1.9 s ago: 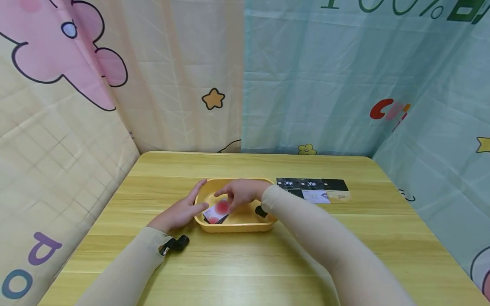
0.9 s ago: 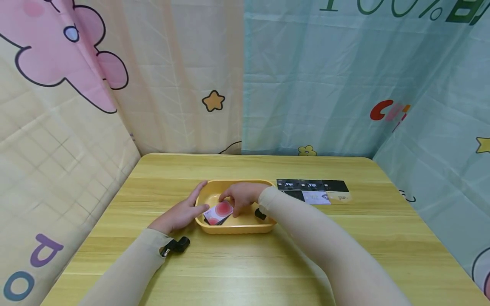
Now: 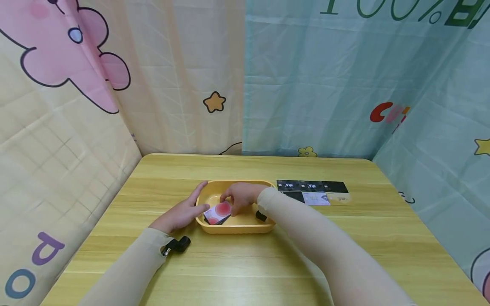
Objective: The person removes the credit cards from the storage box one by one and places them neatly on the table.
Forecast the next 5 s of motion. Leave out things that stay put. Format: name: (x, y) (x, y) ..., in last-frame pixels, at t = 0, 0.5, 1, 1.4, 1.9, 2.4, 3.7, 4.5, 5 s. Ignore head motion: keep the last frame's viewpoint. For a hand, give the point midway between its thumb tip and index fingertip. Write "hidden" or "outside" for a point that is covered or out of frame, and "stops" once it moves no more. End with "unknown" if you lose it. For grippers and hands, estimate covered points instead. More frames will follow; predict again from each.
white card with red-pink circles: (219, 212) (218, 213) (218, 213) (218, 213) (218, 212) (219, 210) (244, 187) (277, 179) (296, 188)
right hand: (224, 212) (224, 212) (224, 212) (224, 212) (223, 210) (224, 207) (250, 187) (284, 181) (302, 190)

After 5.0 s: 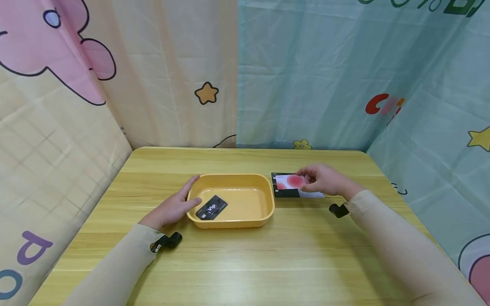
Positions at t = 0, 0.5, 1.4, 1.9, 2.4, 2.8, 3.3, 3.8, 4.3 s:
white card with red-pink circles: (291, 182) (291, 196) (289, 206) (290, 205) (291, 205) (291, 204) (291, 204) (290, 204) (287, 207)
right hand: (297, 184) (298, 198) (295, 208) (295, 208) (295, 208) (295, 207) (295, 207) (294, 204) (289, 191)

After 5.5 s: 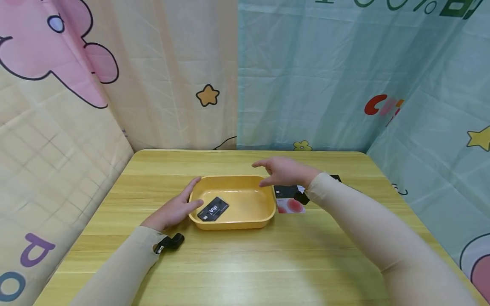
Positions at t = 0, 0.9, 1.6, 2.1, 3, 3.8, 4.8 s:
right hand: (253, 178) (230, 182) (219, 190) (216, 198) (217, 207) stops

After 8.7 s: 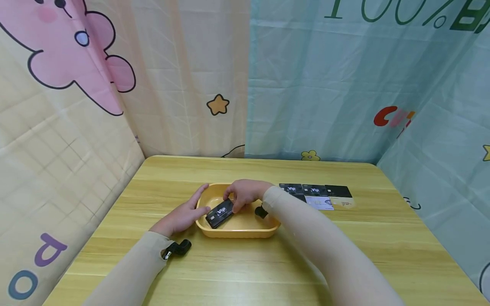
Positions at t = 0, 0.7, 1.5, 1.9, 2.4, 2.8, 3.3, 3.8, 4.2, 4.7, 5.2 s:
black VIP card: (220, 212) (225, 207) (240, 196) (249, 193) (261, 190) (277, 188) (304, 192) (322, 203) (325, 211) stops
right hand: (227, 208) (230, 204) (246, 194) (256, 191) (268, 188) (285, 187) (312, 192) (331, 203) (335, 211) (335, 215) (334, 216)

